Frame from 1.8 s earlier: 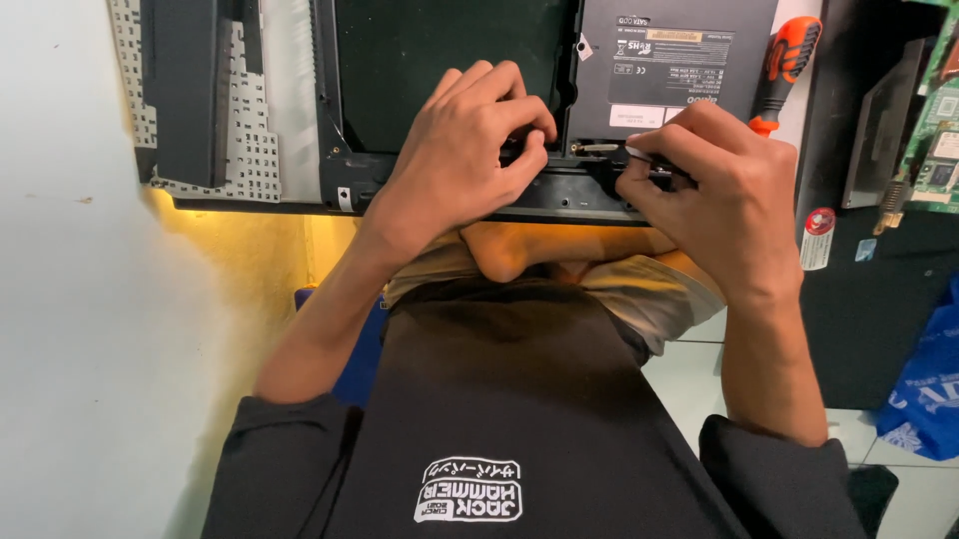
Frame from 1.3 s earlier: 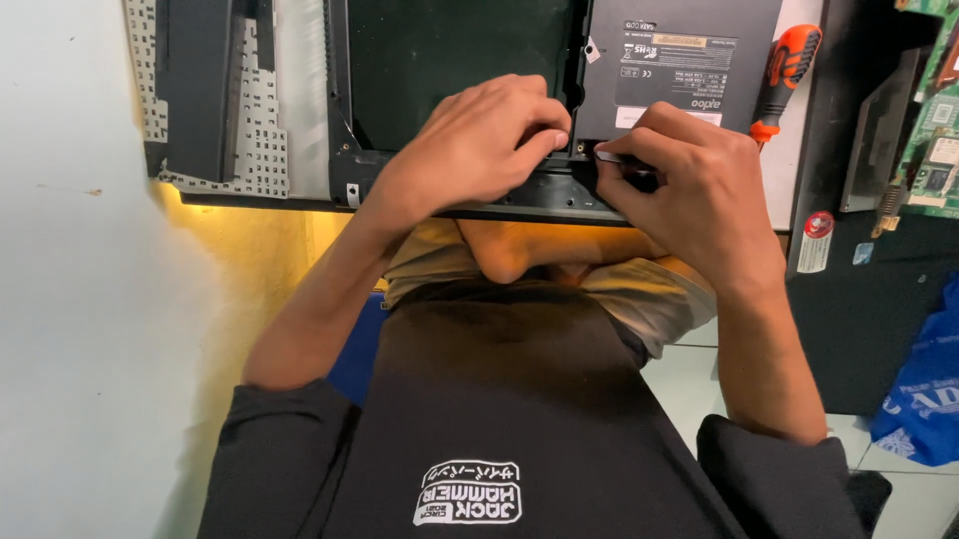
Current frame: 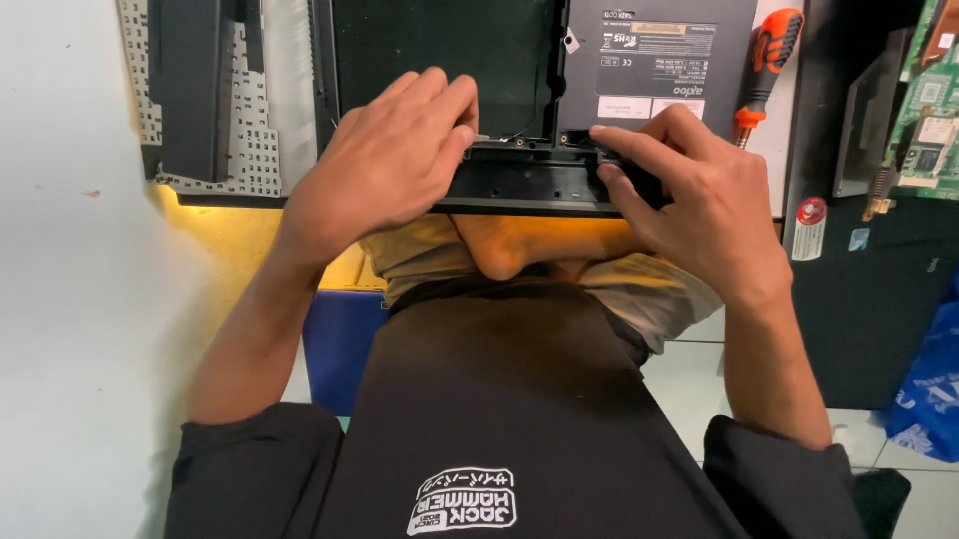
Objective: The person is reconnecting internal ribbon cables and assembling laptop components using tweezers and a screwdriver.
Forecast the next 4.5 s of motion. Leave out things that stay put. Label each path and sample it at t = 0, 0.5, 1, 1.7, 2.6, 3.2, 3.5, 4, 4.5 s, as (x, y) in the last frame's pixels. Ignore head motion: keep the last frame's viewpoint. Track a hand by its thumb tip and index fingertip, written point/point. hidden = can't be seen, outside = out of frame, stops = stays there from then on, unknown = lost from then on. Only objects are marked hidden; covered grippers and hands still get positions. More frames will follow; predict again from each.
black curved tweezers: (637, 177) (700, 152) (780, 119) (725, 134) (542, 153) (554, 181) (536, 191) (553, 204) (539, 207)
thin antenna wire: (506, 142) (513, 158) (563, 153) (515, 157) (494, 144) (501, 144) (492, 147) (506, 148) (511, 142)
left hand: (463, 127)/(458, 139) (477, 169)/(463, 172) (550, 151)/(537, 131) (483, 190)/(480, 196) (475, 173)/(483, 165) (480, 174)/(487, 160) (475, 183)/(484, 152) (485, 180)/(482, 183) (485, 169)/(491, 161)
right hand: (607, 161)/(596, 129) (736, 114)/(694, 150) (759, 110)/(718, 113) (697, 119)/(680, 127) (519, 144)/(518, 141) (511, 141)/(509, 158) (509, 149)/(496, 162) (531, 158)/(517, 161) (517, 152)/(516, 154)

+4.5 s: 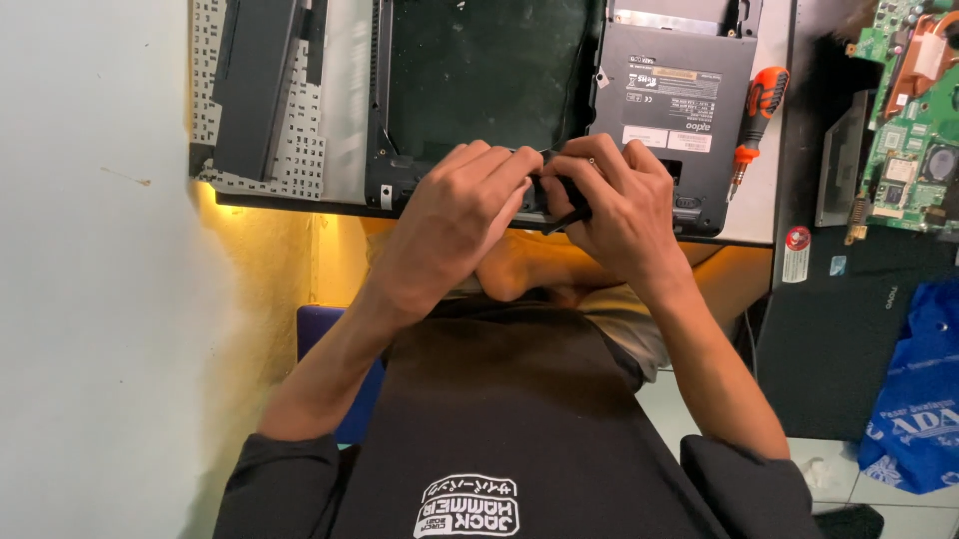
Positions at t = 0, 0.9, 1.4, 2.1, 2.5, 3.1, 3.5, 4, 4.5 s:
black curved tweezers: (569, 219) (576, 218) (625, 188) outside outside outside stops
left hand: (524, 181)/(532, 173) (524, 185)/(526, 184) (536, 197)/(526, 183) (544, 27)/outside (541, 17)/(558, 23) (590, 3)/(579, 10) (592, 11)/outside (587, 9)/outside (594, 31)/outside
right hand: (552, 168)/(550, 170) (541, 184)/(540, 181) (602, 169)/(592, 160) outside outside outside outside outside outside

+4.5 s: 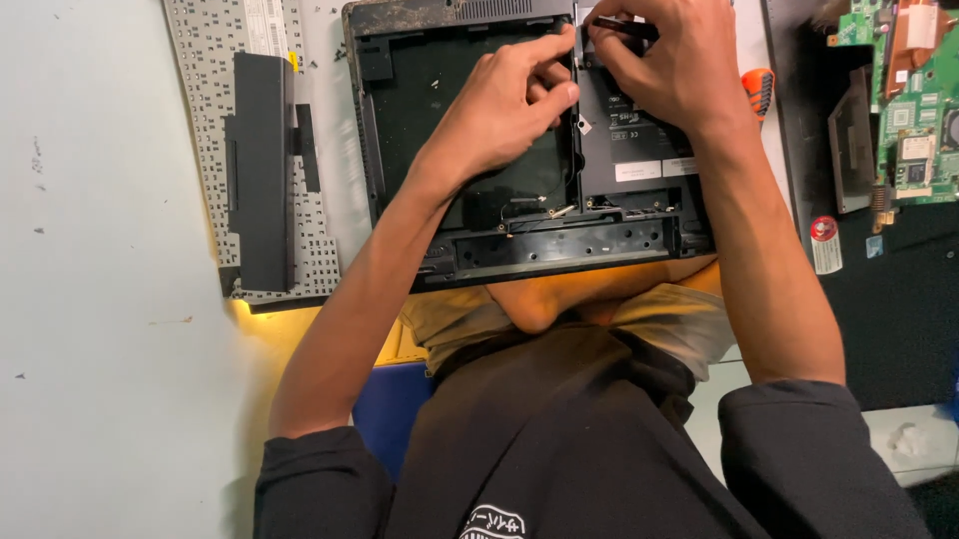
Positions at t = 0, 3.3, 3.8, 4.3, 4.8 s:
black curved tweezers: (634, 28) hidden hidden hidden (706, 132)
left hand: (566, 82)/(584, 32) (582, 134)/(572, 89) (579, 130)/(559, 129) (557, 140)/(574, 137) (580, 175)/(570, 137)

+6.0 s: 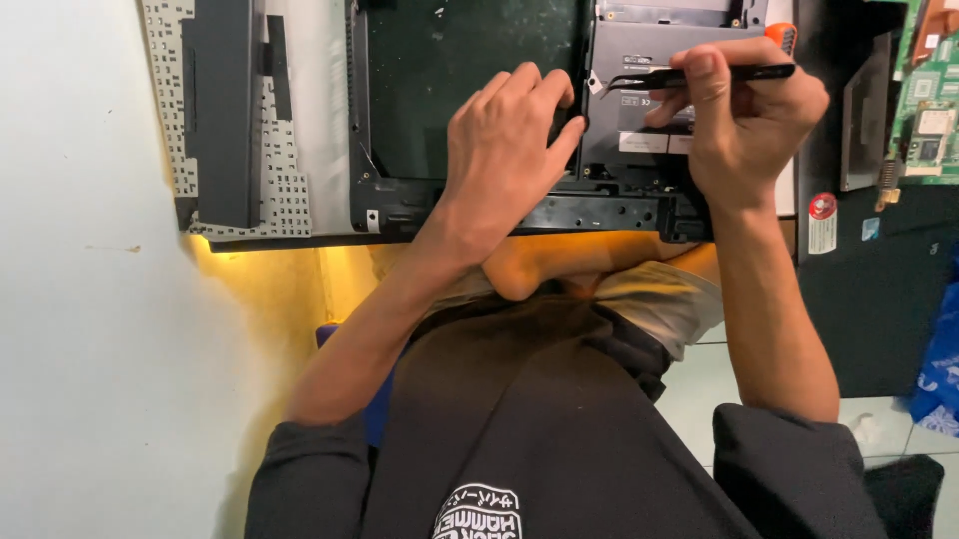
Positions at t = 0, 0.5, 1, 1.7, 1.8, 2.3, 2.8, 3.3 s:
black Axioo laptop chassis: (554, 91) (554, 91) (554, 91) (546, 78) (551, 80) (595, 15) (513, 165) (488, 162)
black curved tweezers: (701, 76) (705, 99) hidden hidden hidden hidden (622, 277) (612, 290)
left hand: (576, 120)/(561, 109) (566, 72)/(564, 66) (453, 71)/(424, 19) (333, 66)/(320, 11) (314, 62)/(302, 6) (130, 135)/(100, 57) (295, 288)/(238, 160) (266, 274)/(214, 156)
right hand: (702, 52)/(681, 70) (713, 68)/(678, 88) (852, 40)/(802, 76) outside outside (887, 28)/outside (565, 301)/(563, 193) (588, 256)/(565, 187)

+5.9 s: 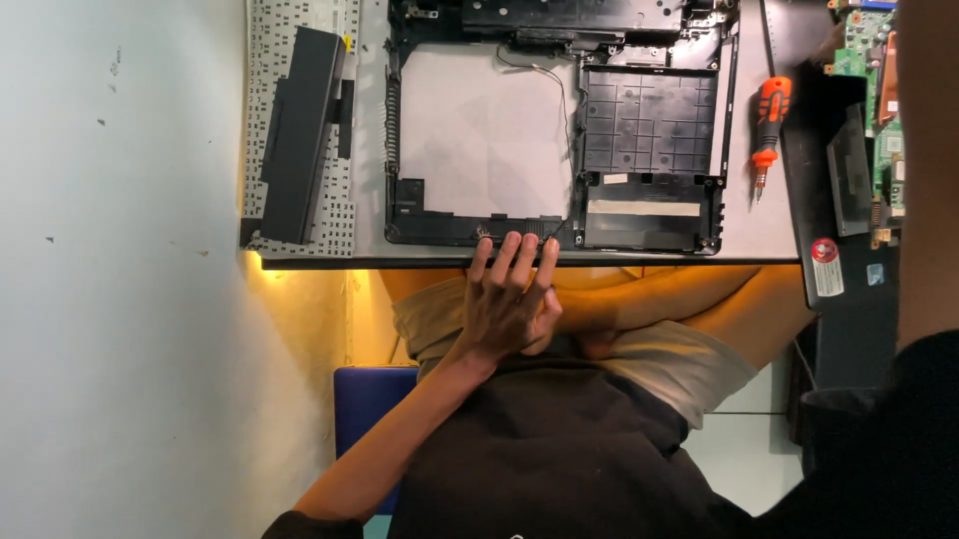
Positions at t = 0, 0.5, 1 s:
black Axioo laptop chassis: (557, 112) (564, 130) (572, 141)
left hand: (551, 286)/(558, 243) (574, 283)/(585, 261) (527, 69)/(532, 63)

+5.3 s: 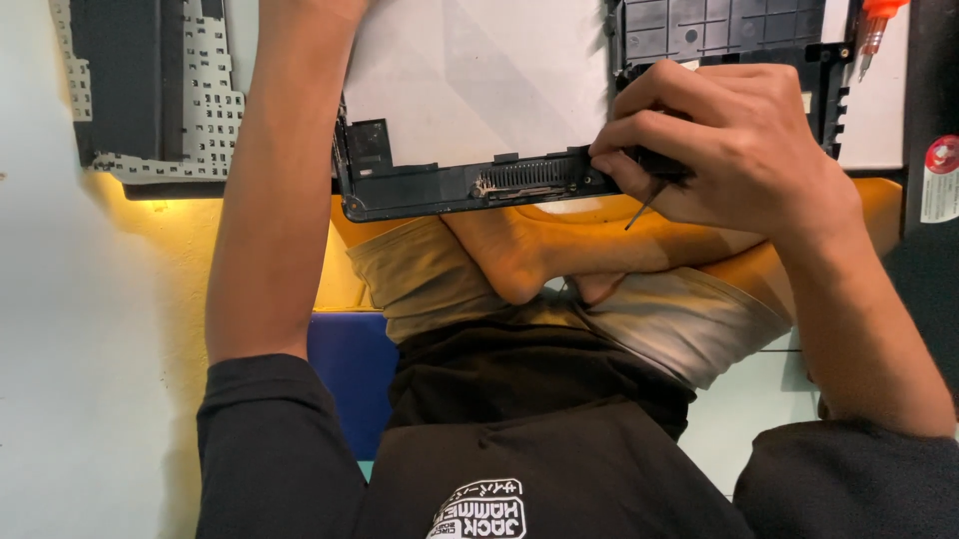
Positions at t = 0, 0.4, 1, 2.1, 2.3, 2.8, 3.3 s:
right hand: (593, 145)/(604, 145) (584, 152)/(625, 136) (569, 147)/(617, 135) (609, 131)/(621, 137) (616, 128)/(622, 139) (614, 117)/(623, 125) (611, 122)/(627, 133)

